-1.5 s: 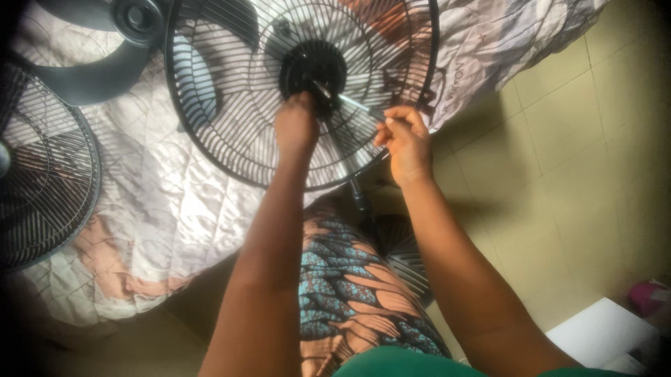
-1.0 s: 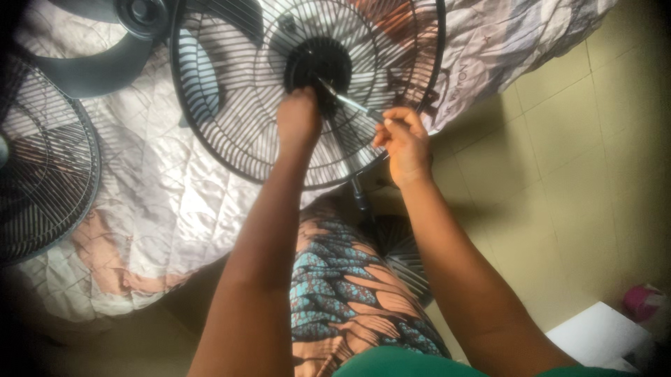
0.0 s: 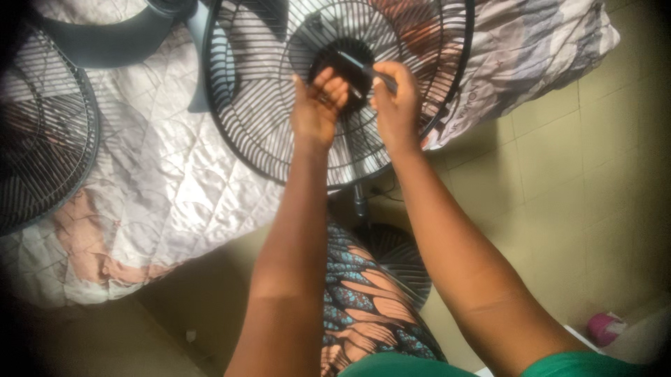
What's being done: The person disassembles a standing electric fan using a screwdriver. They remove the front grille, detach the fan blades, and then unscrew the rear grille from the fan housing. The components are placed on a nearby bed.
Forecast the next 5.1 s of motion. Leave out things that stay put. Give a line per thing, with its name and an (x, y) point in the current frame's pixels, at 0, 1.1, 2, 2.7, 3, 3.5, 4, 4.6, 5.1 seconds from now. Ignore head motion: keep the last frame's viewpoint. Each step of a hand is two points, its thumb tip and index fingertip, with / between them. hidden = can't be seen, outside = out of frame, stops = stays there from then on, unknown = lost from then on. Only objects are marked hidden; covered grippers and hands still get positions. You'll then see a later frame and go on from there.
screwdriver with dark handle: (372, 71) (362, 60) (362, 56) (362, 55) (360, 59) (361, 57) (368, 59) (372, 55) (376, 54)
right hand: (377, 80)/(376, 68) (370, 55)/(370, 59) (379, 50)/(375, 37) (370, 48)/(376, 46) (368, 57)/(370, 53) (371, 45)/(370, 50) (378, 46)/(379, 48) (373, 52)/(377, 46) (371, 45)/(381, 42)

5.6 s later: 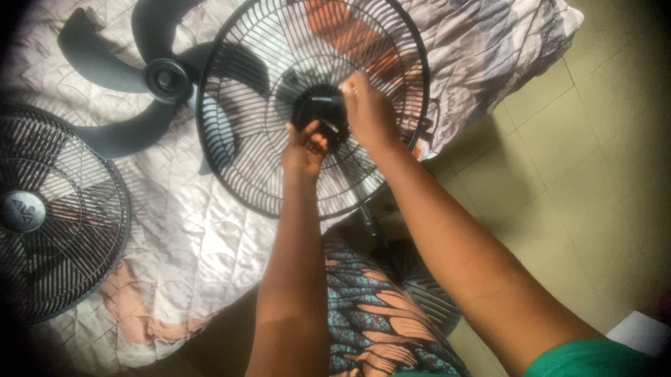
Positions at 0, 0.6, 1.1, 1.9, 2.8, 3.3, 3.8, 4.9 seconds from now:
screwdriver with dark handle: (339, 99) (341, 105) (343, 106) (346, 119) (320, 99) (321, 99) (319, 96) (320, 135)
left hand: (286, 125)/(317, 124) (287, 126)/(317, 125) (287, 126)/(317, 125) (288, 127)/(317, 127) (298, 146)/(312, 144) (293, 146)/(311, 143) (296, 143)/(314, 141) (295, 131)/(314, 127)
right hand: (342, 88)/(348, 86) (342, 103)/(348, 98) (342, 100)/(350, 100) (348, 123)/(347, 113) (310, 104)/(320, 99) (313, 103)/(321, 102) (313, 100)/(320, 98) (309, 138)/(311, 133)

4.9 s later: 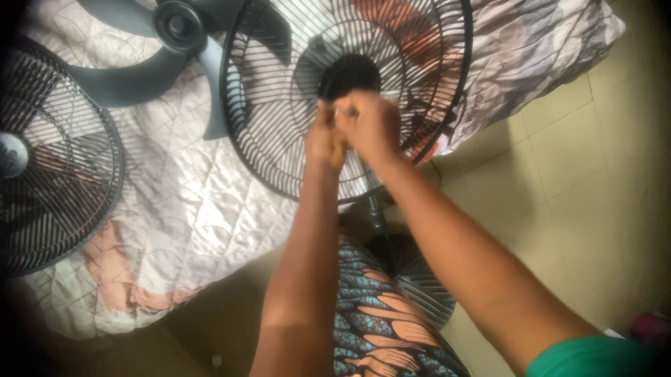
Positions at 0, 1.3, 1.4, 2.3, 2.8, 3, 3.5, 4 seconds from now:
screwdriver with dark handle: (351, 110) (380, 134) (381, 134) (380, 132) (366, 126) (365, 130) (376, 125) (372, 129)
left hand: (319, 104)/(339, 102) (336, 134)/(349, 130) (336, 133)/(348, 130) (336, 132)/(350, 130) (334, 131)/(347, 128) (333, 131)/(346, 129) (331, 148)/(339, 146) (333, 163)/(337, 164)
right hand: (338, 112)/(342, 106) (380, 139)/(383, 130) (381, 138)/(383, 129) (377, 136)/(380, 128) (369, 133)/(371, 134) (369, 144)/(369, 142) (376, 119)/(385, 118) (376, 121)/(376, 121)

